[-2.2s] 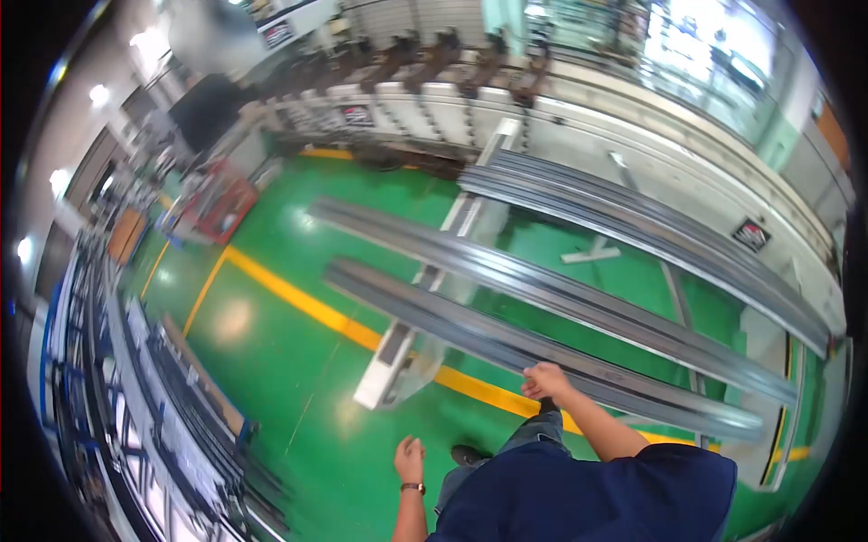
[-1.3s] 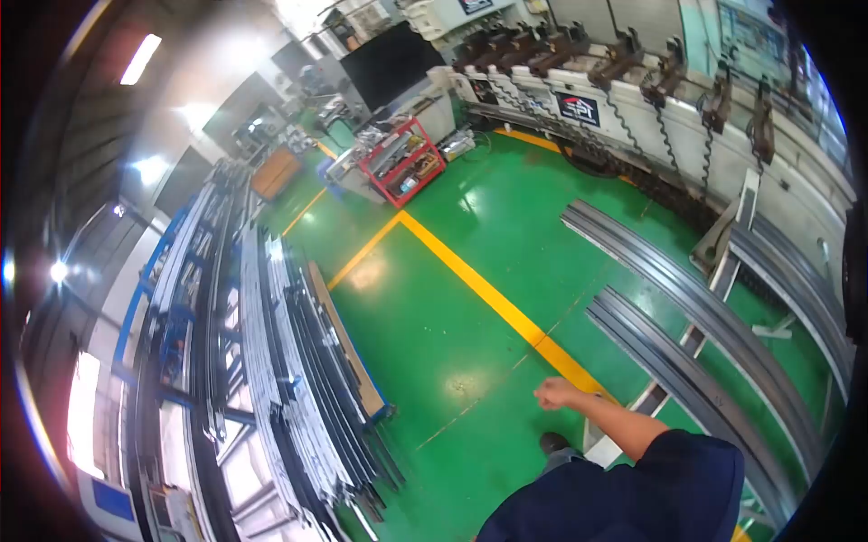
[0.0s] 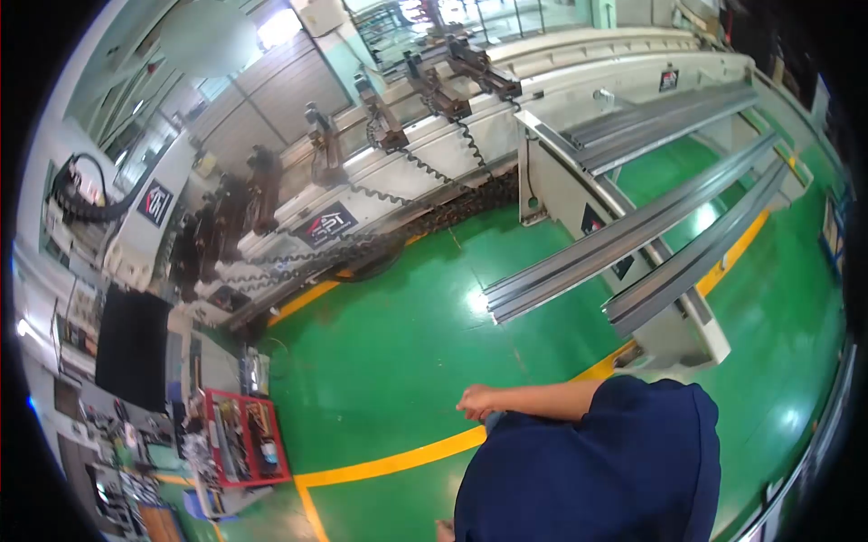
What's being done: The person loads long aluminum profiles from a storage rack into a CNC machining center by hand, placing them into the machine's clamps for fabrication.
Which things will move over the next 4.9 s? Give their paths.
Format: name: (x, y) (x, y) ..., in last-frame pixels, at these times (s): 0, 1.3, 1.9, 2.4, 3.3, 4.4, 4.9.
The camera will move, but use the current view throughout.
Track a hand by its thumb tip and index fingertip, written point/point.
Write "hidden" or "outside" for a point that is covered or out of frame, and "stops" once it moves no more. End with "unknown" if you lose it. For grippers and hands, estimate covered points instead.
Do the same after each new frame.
long dark gray aluminum profile: (671, 104) (671, 104) (671, 104) (671, 104) (646, 105) (615, 103) (559, 118)
left hand: (447, 506)/(449, 510) (386, 194)/(385, 195) (502, 133)/(502, 131) (584, 116)/(579, 122) (579, 118)/(570, 133) (525, 151)/(524, 130) (446, 181)/(447, 156)
right hand: (454, 406)/(460, 410) (454, 214)/(455, 223) (546, 178)/(545, 186) (522, 210)/(518, 215) (531, 194)/(527, 202) (531, 216)/(530, 225) (476, 193)/(480, 203)

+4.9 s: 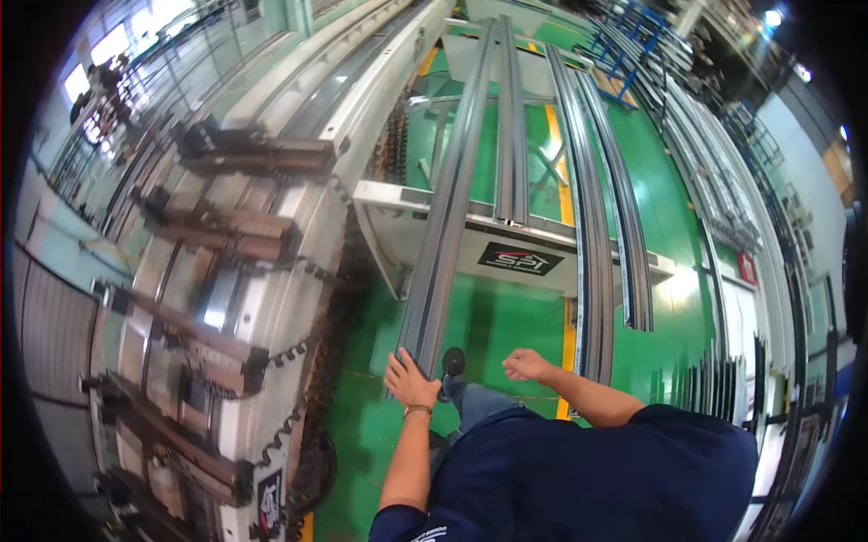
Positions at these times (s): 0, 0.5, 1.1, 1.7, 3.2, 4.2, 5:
long dark gray aluminum profile: (457, 176) (433, 267) (452, 212) (461, 175) (331, 518) outside hidden
left hand: (435, 380)/(401, 349) (407, 516)/(365, 500) (415, 344)/(394, 357) (423, 326)/(397, 348) outside unknown
right hand: (504, 363)/(507, 366) (461, 406)/(466, 407) (502, 307)/(504, 313) (480, 242)/(482, 250) (360, 290)/(338, 303) (155, 458)/(142, 460) (115, 503)/(113, 503)

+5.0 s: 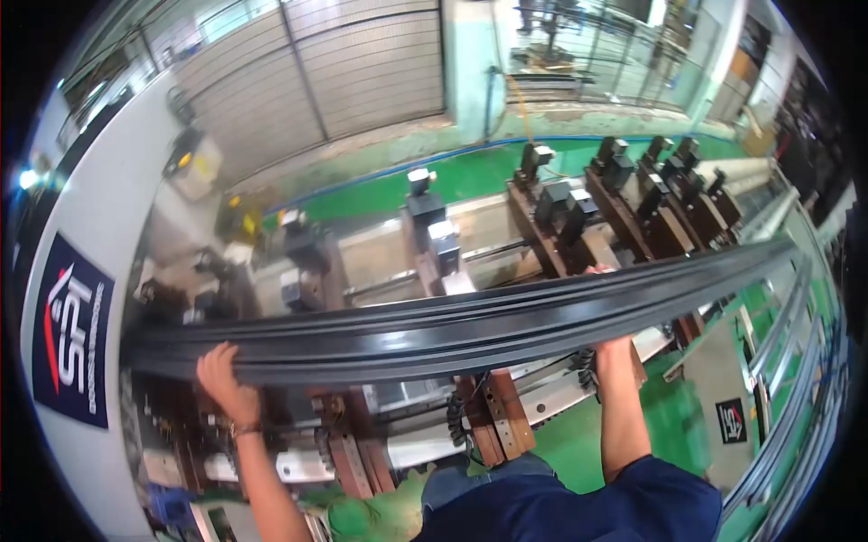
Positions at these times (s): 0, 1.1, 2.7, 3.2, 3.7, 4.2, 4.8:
long dark gray aluminum profile: (441, 336) (474, 188) (468, 194) (486, 172) (494, 162) stops
left hand: (242, 368)/(233, 350) (224, 278)/(217, 259) (237, 284)/(232, 251) unknown
right hand: (627, 280)/(609, 271) (524, 167)/(513, 164) (514, 191)/(502, 182) unknown

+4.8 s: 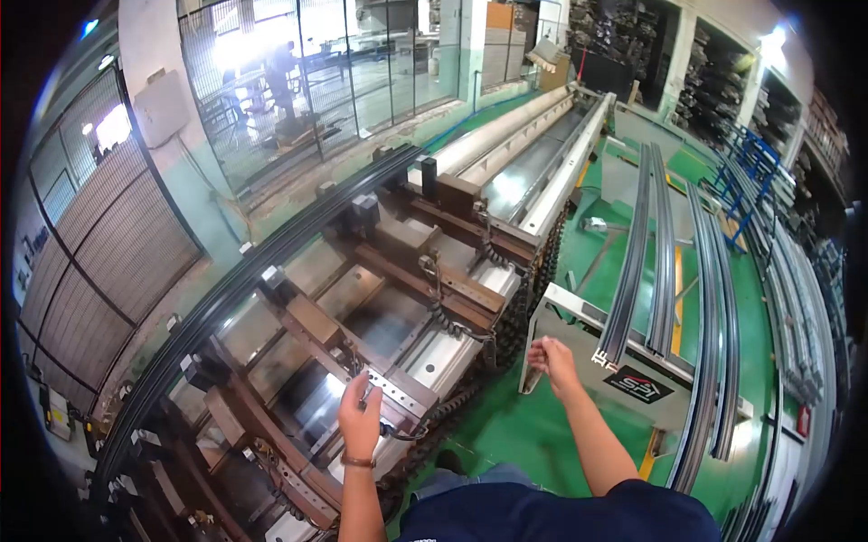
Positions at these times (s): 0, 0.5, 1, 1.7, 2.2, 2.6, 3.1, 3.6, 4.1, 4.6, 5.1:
long dark gray aluminum profile: (224, 298) (224, 298) (296, 230) (300, 235) (298, 238) (224, 329) (224, 329) (224, 329) (224, 329) (167, 382) (162, 393)
left hand: (378, 390)/(366, 376) (376, 254)/(364, 250) (346, 233)/(333, 226) (339, 245)/(333, 240) (336, 250)/(333, 244) (363, 243)/(346, 242) (403, 391)/(386, 396) outside outside outside outside
right hand: (546, 337)/(535, 344) (447, 217)/(442, 225) (368, 198)/(363, 203) (359, 198)/(354, 202) (360, 200)/(355, 206) (392, 196)/(388, 200) (386, 222)/(380, 231) (249, 465)/(254, 477) (171, 401)/(176, 406) (170, 357)/(181, 363) (168, 364)/(178, 369)

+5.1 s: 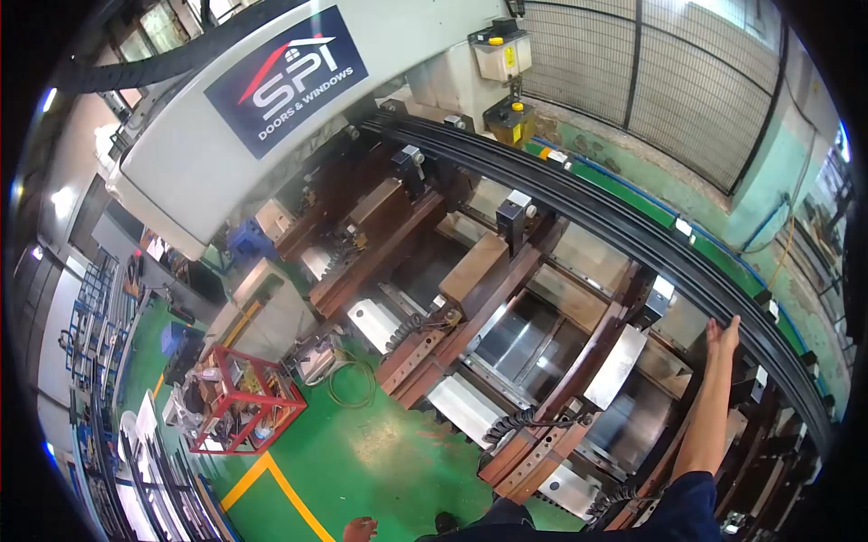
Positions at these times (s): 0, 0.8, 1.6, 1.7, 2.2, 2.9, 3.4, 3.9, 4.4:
long dark gray aluminum profile: (654, 247) (653, 244) (658, 312) (658, 312) (658, 312) (658, 312) (658, 312) hidden hidden
left hand: (372, 520)/(371, 517) (382, 530)/(374, 519) (347, 531)/(349, 527) (344, 536)/(343, 530) (344, 511)/(343, 509) (390, 486)/(388, 477) (398, 480)/(408, 467) outside outside
right hand: (737, 313)/(726, 316) (724, 299)/(710, 303) (667, 410)/(653, 401) (608, 471)/(599, 461) (542, 490)/(542, 485) (536, 512)/(532, 513) outside outside outside

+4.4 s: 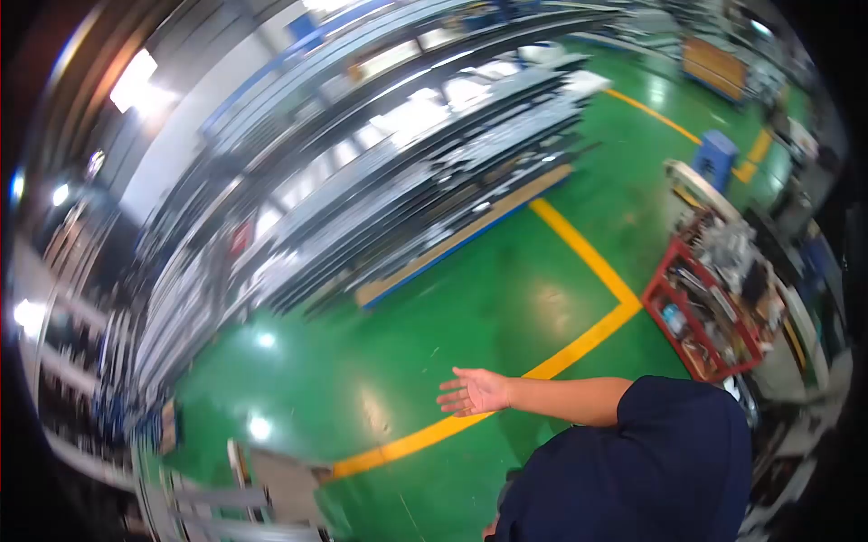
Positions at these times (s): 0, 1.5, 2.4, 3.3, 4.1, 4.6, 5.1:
left hand: (494, 499)/(486, 505) (547, 175)/(542, 183) (633, 106)/(631, 109) (689, 108)/(686, 110) (728, 133)/(724, 135) (750, 140)/(752, 144) (750, 148)/(753, 153)
right hand: (455, 370)/(442, 388) (628, 167)/(627, 174) (677, 152)/(675, 156) (715, 138)/(713, 144) (763, 169)/(761, 174) (744, 176)/(742, 178) (729, 169)/(728, 173)

